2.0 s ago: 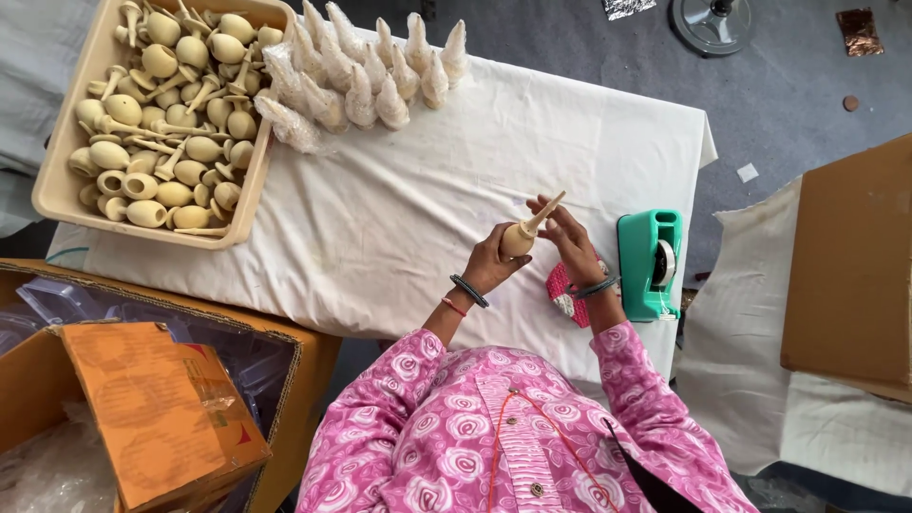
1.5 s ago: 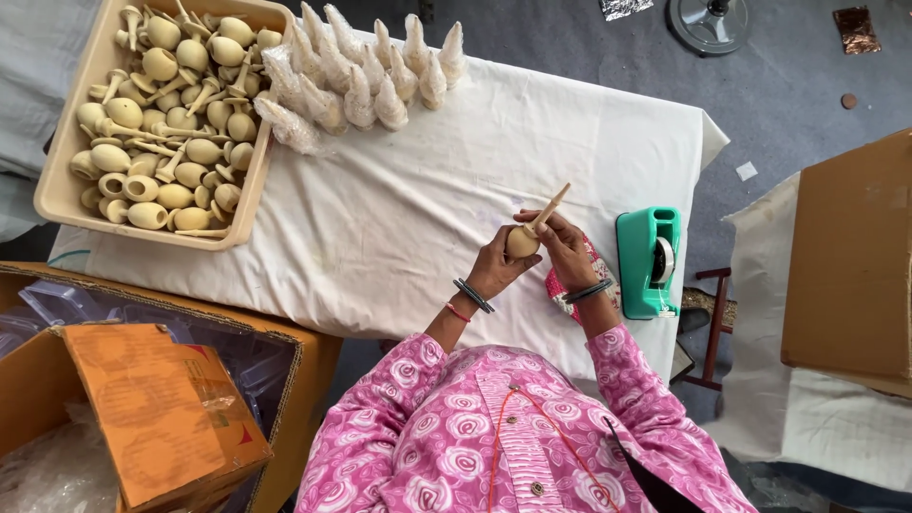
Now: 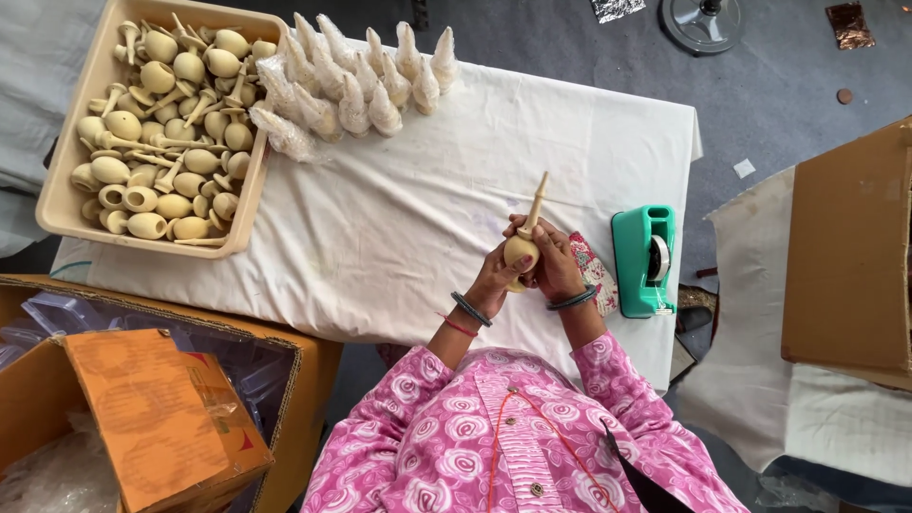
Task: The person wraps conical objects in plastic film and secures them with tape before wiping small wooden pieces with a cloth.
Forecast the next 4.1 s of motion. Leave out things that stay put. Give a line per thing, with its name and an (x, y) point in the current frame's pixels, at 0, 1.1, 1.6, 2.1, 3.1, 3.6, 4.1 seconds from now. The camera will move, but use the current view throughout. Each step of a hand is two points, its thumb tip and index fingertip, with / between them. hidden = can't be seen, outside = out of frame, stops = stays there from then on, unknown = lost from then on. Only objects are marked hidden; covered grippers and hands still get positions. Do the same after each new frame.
turned wooden piece with bulb and spire: (522, 248) (520, 258) (525, 257) (521, 251) (520, 260) (489, 248) (501, 244)
red floral cloth: (591, 276) (591, 276) (591, 276) (591, 276) (591, 276) (591, 276) (571, 266)
left hand: (529, 258)/(533, 247) (520, 267)/(535, 246) (536, 274)/(528, 241) (525, 266)/(524, 245) (532, 276)/(531, 245) (502, 265)/(484, 240) (518, 257)/(502, 243)
right hand: (538, 226)/(513, 222) (539, 244)/(514, 236) (547, 239)/(526, 234) (555, 230)/(525, 217) (534, 245)/(515, 244) (509, 261)/(521, 233) (566, 272)/(573, 253)

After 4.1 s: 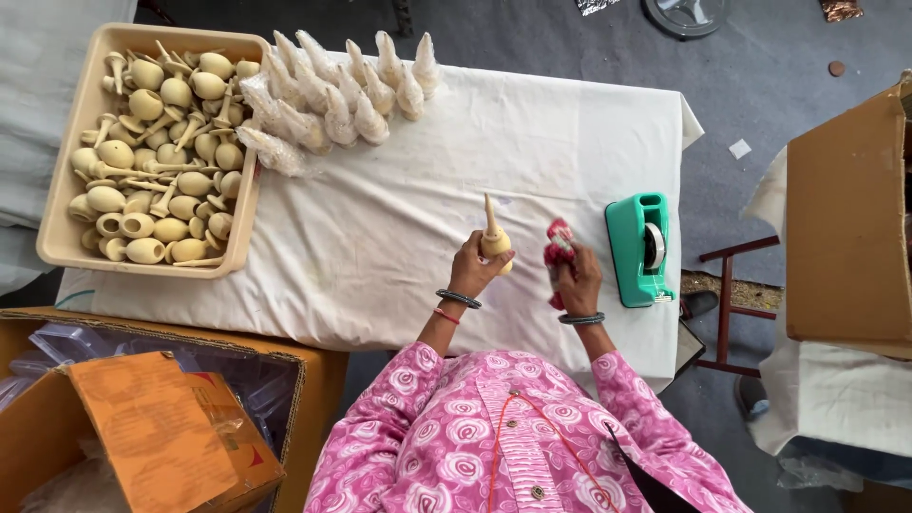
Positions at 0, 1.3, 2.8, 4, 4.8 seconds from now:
turned wooden piece with bulb and spire: (494, 239) (503, 246) (495, 233) (500, 254) (505, 261)
red floral cloth: (560, 256) (540, 226) (507, 268) (509, 254) (532, 249)
left hand: (513, 251)/(496, 238) (509, 267)/(494, 235) (501, 237)/(496, 222) (501, 278)/(502, 254) (510, 277)/(504, 249)
right hand: (564, 263)/(569, 243) (547, 212)/(552, 209) (494, 265)/(504, 235) (498, 259)/(501, 237) (529, 239)/(533, 232)

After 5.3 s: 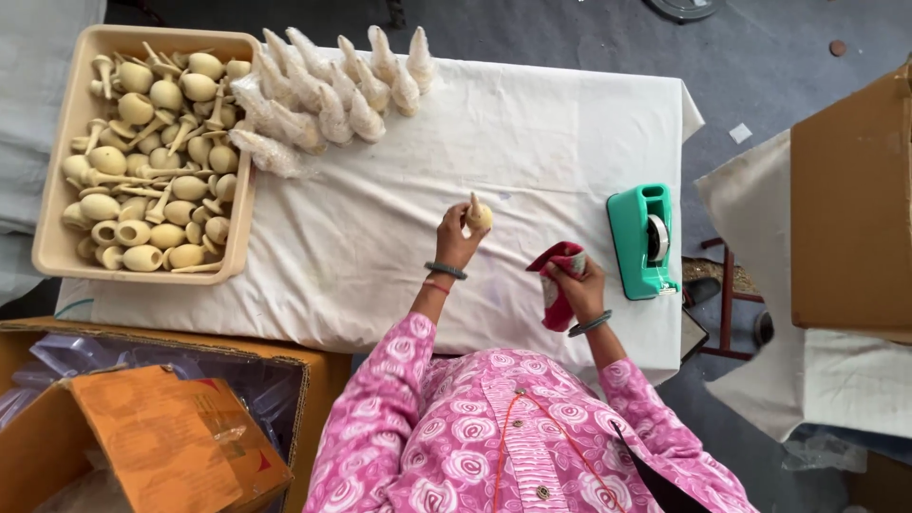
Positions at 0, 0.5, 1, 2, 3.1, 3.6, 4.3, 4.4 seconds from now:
red floral cloth: (559, 278) (546, 262) (555, 263) stops
clear plastic film sheet: hidden hidden hidden hidden outside (221, 296) (455, 280) (455, 274)
left hand: (489, 229)/(471, 205) (489, 230)/(468, 200) (478, 289)/(470, 257) (17, 435)/outside (16, 500)/(2, 509) (165, 294)/(173, 282) (422, 213)/(417, 207) (421, 213)/(413, 206)
right hand: (552, 263)/(558, 256) (529, 255)/(554, 231) (544, 283)/(550, 257) (519, 275)/(528, 247) (523, 278)/(530, 252) (523, 276)/(530, 248) (489, 279)/(462, 263) (471, 295)/(461, 277)

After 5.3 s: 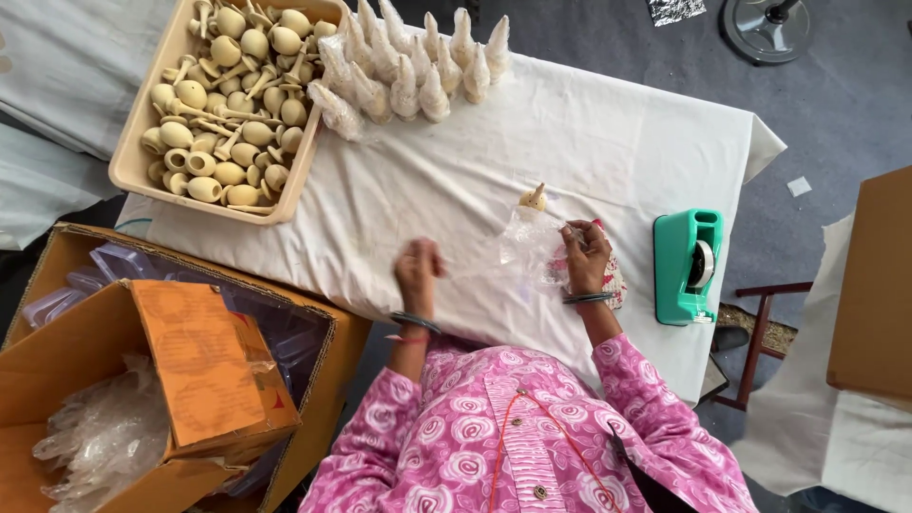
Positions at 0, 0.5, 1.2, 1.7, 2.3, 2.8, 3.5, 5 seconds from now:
clear plastic film sheet: (532, 252) (480, 245) (503, 266) (507, 287) (514, 292) (516, 284) (505, 288) (489, 277)
left hand: (426, 240)/(435, 245) (478, 233)/(488, 228) (479, 243)/(471, 246) (484, 250)/(479, 226) (477, 252)/(476, 251) (458, 241)/(460, 246) (479, 251)/(471, 262) (470, 213)/(467, 218)
right hand: (565, 228)/(567, 224) (524, 305)/(513, 290) (544, 248)/(543, 247) (536, 269)/(528, 270) (561, 257)/(559, 256) (590, 238)/(589, 241) (504, 313)/(493, 277) (518, 293)/(517, 286)

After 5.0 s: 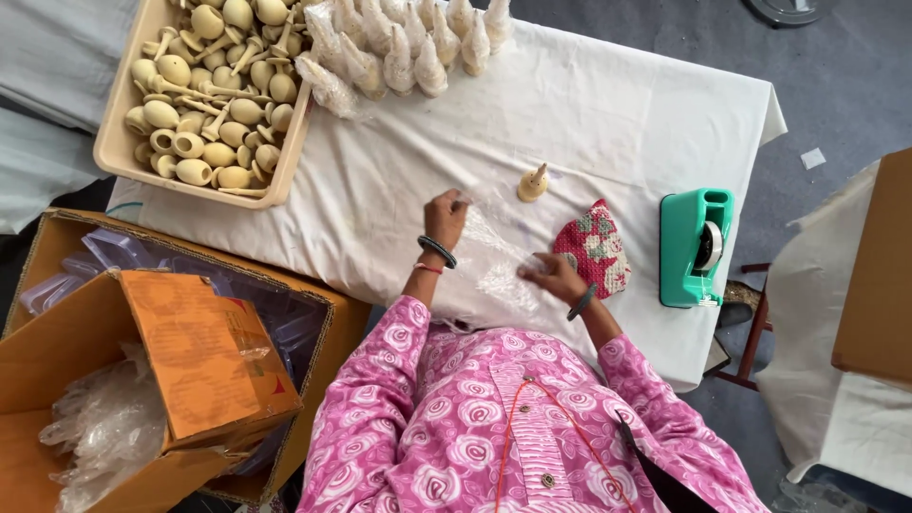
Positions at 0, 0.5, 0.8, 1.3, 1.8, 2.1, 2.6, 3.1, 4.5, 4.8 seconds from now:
turned wooden piece with bulb and spire: (533, 184) (533, 184) (533, 184) (533, 184) (533, 184) (533, 184) (533, 184) (533, 184) (533, 184) (559, 180)
clear plastic film sheet: (492, 259) (501, 266) (515, 269) (505, 266) (510, 247) (508, 255) (500, 249) (496, 223) (507, 200) (507, 200)
left hand: (471, 193)/(469, 198) (433, 211)/(415, 186) (482, 212)/(463, 182) (497, 203)/(498, 220) (460, 181)/(461, 185) (441, 187)/(446, 204) (528, 238)/(524, 189) (492, 169)/(477, 173) (525, 256)/(522, 204) (530, 256)/(527, 202)
right hand: (521, 275)/(520, 268) (564, 224)/(562, 222) (549, 222)/(542, 228) (524, 262)/(521, 247) (573, 234)/(564, 234) (581, 207)/(575, 202) (532, 196)/(528, 200) (549, 242)/(552, 245) (565, 218)/(590, 185) (550, 192)/(565, 174)

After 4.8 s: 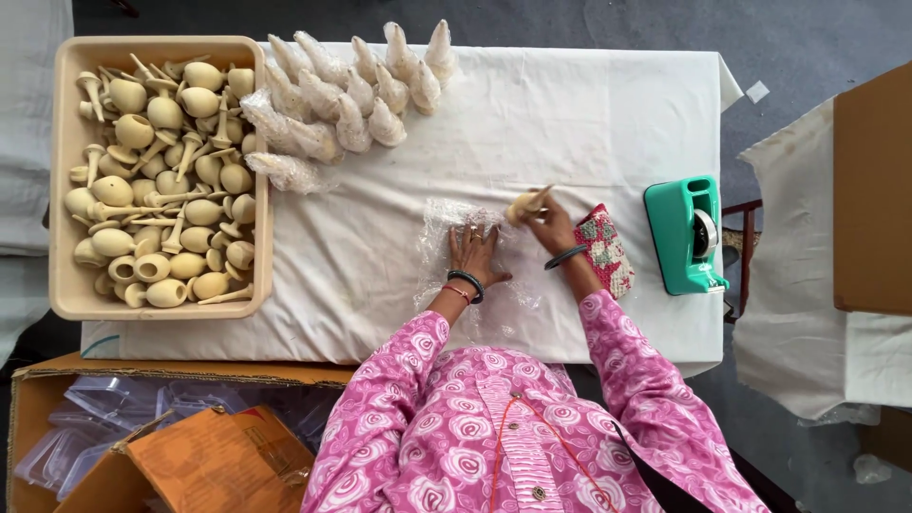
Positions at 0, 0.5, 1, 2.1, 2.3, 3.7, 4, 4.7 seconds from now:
turned wooden piece with bulb and spire: (526, 207) (548, 229) (548, 219) (498, 274) (524, 242) (513, 248) (505, 237) (501, 251)
left hand: (512, 279)/(496, 224) (518, 248)/(509, 192) (473, 231)/(448, 210) (488, 211)/(483, 207) (476, 206)/(473, 203) (415, 204)/(416, 213) (451, 228)/(454, 204) (474, 198)/(470, 198)
right hand: (518, 214)/(528, 189) (554, 239)/(546, 219) (537, 225)/(559, 206) (505, 275)/(494, 254) (522, 245)/(526, 237) (509, 260)/(511, 245) (502, 251)/(500, 226) (492, 264)/(504, 265)

